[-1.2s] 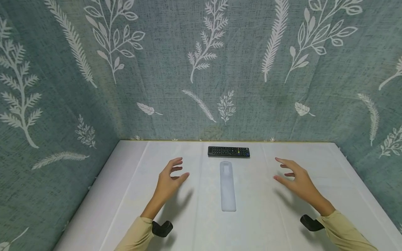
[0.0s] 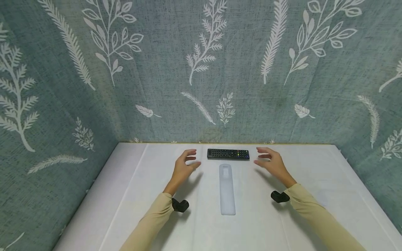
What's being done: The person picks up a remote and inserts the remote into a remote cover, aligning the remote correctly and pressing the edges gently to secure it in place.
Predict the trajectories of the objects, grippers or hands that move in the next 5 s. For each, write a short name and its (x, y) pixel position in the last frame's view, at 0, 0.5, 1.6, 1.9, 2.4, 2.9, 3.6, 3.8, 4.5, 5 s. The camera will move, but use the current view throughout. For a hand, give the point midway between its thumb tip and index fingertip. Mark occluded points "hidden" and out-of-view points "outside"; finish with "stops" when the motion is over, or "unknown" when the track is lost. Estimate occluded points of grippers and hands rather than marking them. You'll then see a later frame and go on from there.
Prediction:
left hand: (193, 156) (200, 152) (205, 153) (205, 153) (205, 152) (203, 152) (202, 155) (202, 156) (207, 165) (211, 170)
right hand: (250, 154) (243, 150) (239, 155) (240, 153) (241, 152) (241, 152) (240, 149) (240, 148) (239, 144) (237, 143)

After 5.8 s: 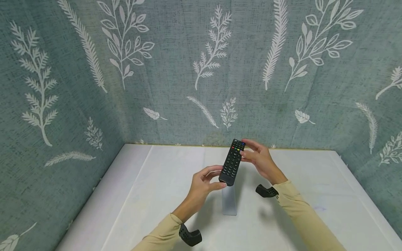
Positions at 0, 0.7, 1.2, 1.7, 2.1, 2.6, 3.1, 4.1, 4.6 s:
black remote control: (232, 162) (231, 166) (230, 169) (233, 166) (235, 164) (233, 154) stops
left hand: (219, 175) (220, 176) (225, 173) (227, 167) (228, 161) (225, 155) (225, 147) (224, 141) (223, 142)
right hand: (236, 146) (230, 147) (227, 153) (228, 157) (227, 158) (229, 157) (229, 155) stops

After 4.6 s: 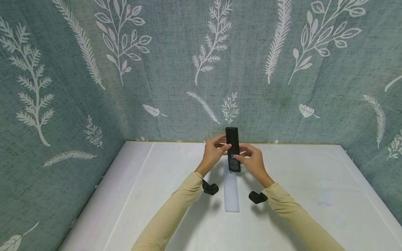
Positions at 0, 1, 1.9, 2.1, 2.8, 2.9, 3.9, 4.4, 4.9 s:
black remote control: (233, 149) (232, 151) (229, 153) (227, 153) (225, 153) (225, 153) (222, 152) (223, 151) (226, 150)
left hand: (224, 138) (223, 143) (222, 151) (221, 151) (218, 151) (218, 151) (215, 151) (217, 151) (219, 149)
right hand: (230, 150) (228, 150) (227, 156) (226, 164) (224, 174) (225, 175) (224, 175) (224, 172) (226, 159)

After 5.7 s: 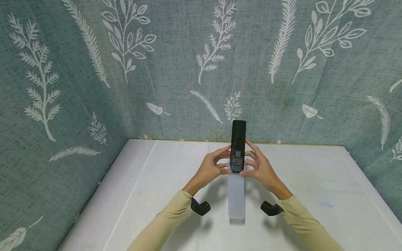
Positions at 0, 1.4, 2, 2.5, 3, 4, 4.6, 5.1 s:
black remote control: (238, 147) (240, 148) (237, 151) (237, 151) (238, 152) (238, 155) stops
translucent remote cover: (236, 190) (238, 193) (236, 199) stops

